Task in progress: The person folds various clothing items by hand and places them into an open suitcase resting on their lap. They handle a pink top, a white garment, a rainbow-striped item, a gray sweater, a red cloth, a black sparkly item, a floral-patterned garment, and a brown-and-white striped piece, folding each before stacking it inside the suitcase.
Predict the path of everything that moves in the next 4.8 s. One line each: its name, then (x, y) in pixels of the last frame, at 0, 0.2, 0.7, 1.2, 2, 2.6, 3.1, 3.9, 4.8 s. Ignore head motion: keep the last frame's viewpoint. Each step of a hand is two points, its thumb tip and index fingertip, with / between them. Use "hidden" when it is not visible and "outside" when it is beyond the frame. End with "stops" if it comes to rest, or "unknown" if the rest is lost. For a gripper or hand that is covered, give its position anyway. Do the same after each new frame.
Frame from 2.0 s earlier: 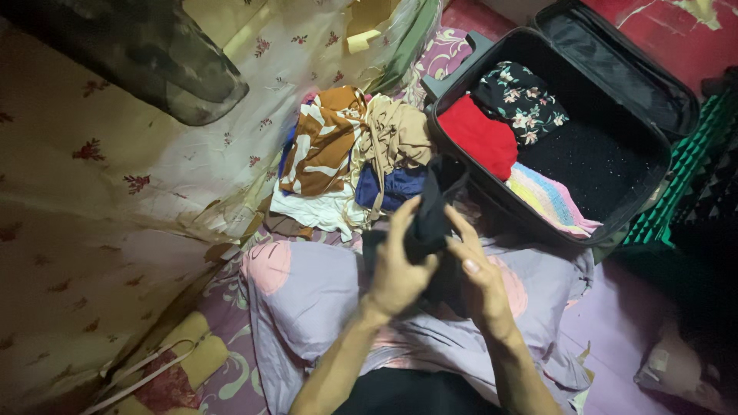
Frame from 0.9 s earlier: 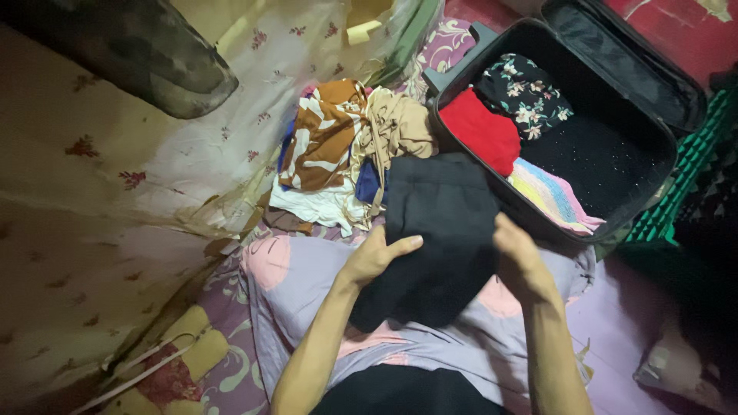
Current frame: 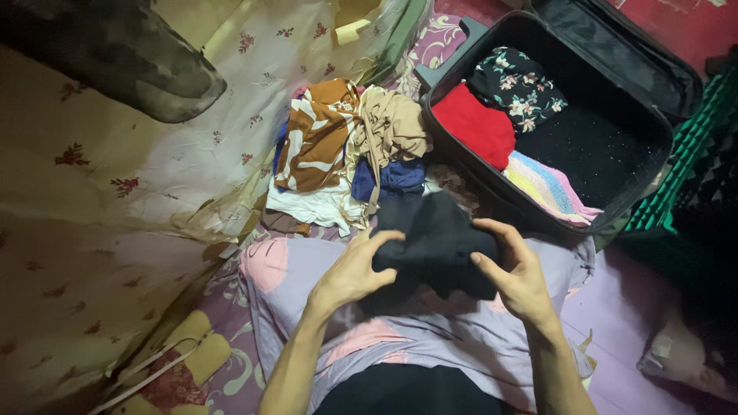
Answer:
plain black garment: (432, 248) (432, 276) (415, 293) (429, 261) (420, 236) (409, 270) (402, 267) (464, 231) (582, 175)
left hand: (392, 276)/(398, 236) (388, 268)/(389, 243) (381, 248)/(386, 226) (383, 259)/(397, 254) (387, 242)/(389, 225) (384, 267)/(363, 280) (376, 260)/(348, 263) (416, 211)/(431, 208) (529, 169)/(523, 158)
right hand: (472, 259)/(475, 225) (466, 265)/(468, 228) (466, 247)/(454, 231) (462, 231)/(453, 229) (452, 243)/(446, 230) (430, 266)/(438, 265) (423, 267)/(422, 266) (479, 265)/(474, 247) (587, 222)/(582, 213)

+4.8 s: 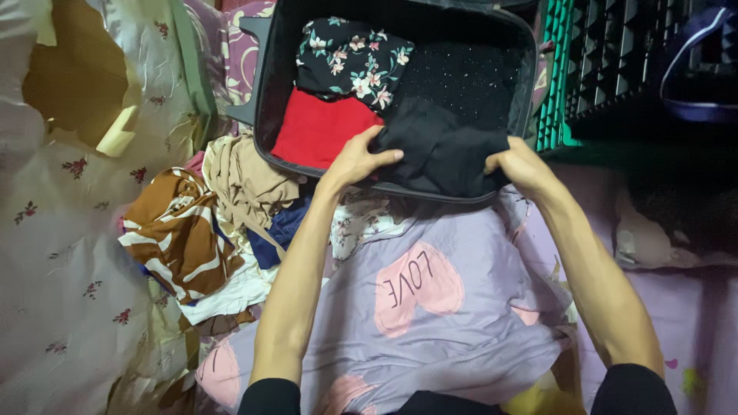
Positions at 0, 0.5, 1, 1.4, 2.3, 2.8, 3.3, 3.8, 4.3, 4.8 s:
plain black garment: (442, 150) (441, 159) (430, 161) (445, 165) (443, 160) (438, 152) (433, 156) (418, 169) stops
left hand: (396, 158)/(388, 140) (403, 156)/(403, 137) (411, 161)/(383, 133) (429, 182)/(425, 155) (422, 185)/(417, 148) (419, 183)/(397, 150) (417, 191)/(398, 159) (388, 208)/(385, 189) (342, 321)/(324, 307) (347, 320)/(326, 306)
right hand: (486, 169)/(478, 160) (492, 168)/(488, 158) (467, 159)/(469, 120) (454, 187)/(467, 175) (449, 192)/(460, 178) (458, 190)/(474, 120) (454, 193)/(469, 121) (446, 177)/(462, 122) (359, 196)/(366, 170) (237, 275)/(220, 261)

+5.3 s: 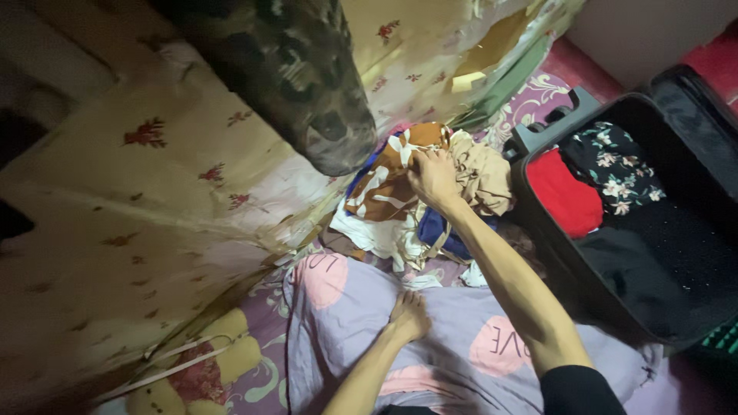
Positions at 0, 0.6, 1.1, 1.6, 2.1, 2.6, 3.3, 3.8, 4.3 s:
brown-and-white patterned garment: (395, 173) (409, 183) (442, 264) (499, 299) (469, 322) (475, 294) (494, 275) (492, 265) (498, 232)
left hand: (429, 317)/(420, 293) (410, 273)/(388, 247) (465, 322)/(476, 303) (456, 396)/(486, 373) (453, 323)/(473, 332) (474, 304)/(490, 303) (472, 278)/(483, 268) (474, 265)/(473, 249) (480, 230)/(478, 216)
right hand: (408, 173)/(412, 156) (452, 245)/(455, 235) (515, 338)/(512, 323) (546, 214)/(539, 205) (527, 294)/(509, 308) (530, 311)/(501, 297) (550, 309)/(530, 292) (548, 289)/(543, 274) (556, 234)/(553, 230)

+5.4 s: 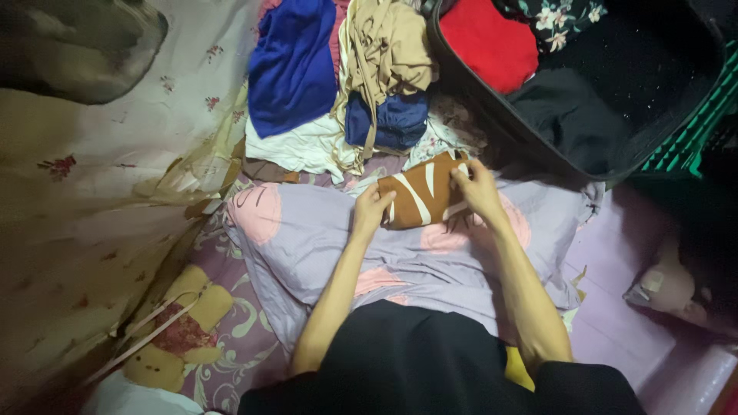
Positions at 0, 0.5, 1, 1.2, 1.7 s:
brown-and-white patterned garment: (422, 194) (418, 179) (413, 192) (423, 193) (433, 199)
left hand: (393, 194)/(392, 185) (399, 189)/(377, 181) (395, 187)/(401, 183) (398, 187)/(410, 185) (391, 195)/(413, 193)
right hand: (453, 171)/(456, 172) (437, 172)/(452, 163) (434, 194)/(429, 189) (441, 199)/(432, 187) (463, 210)/(450, 188)

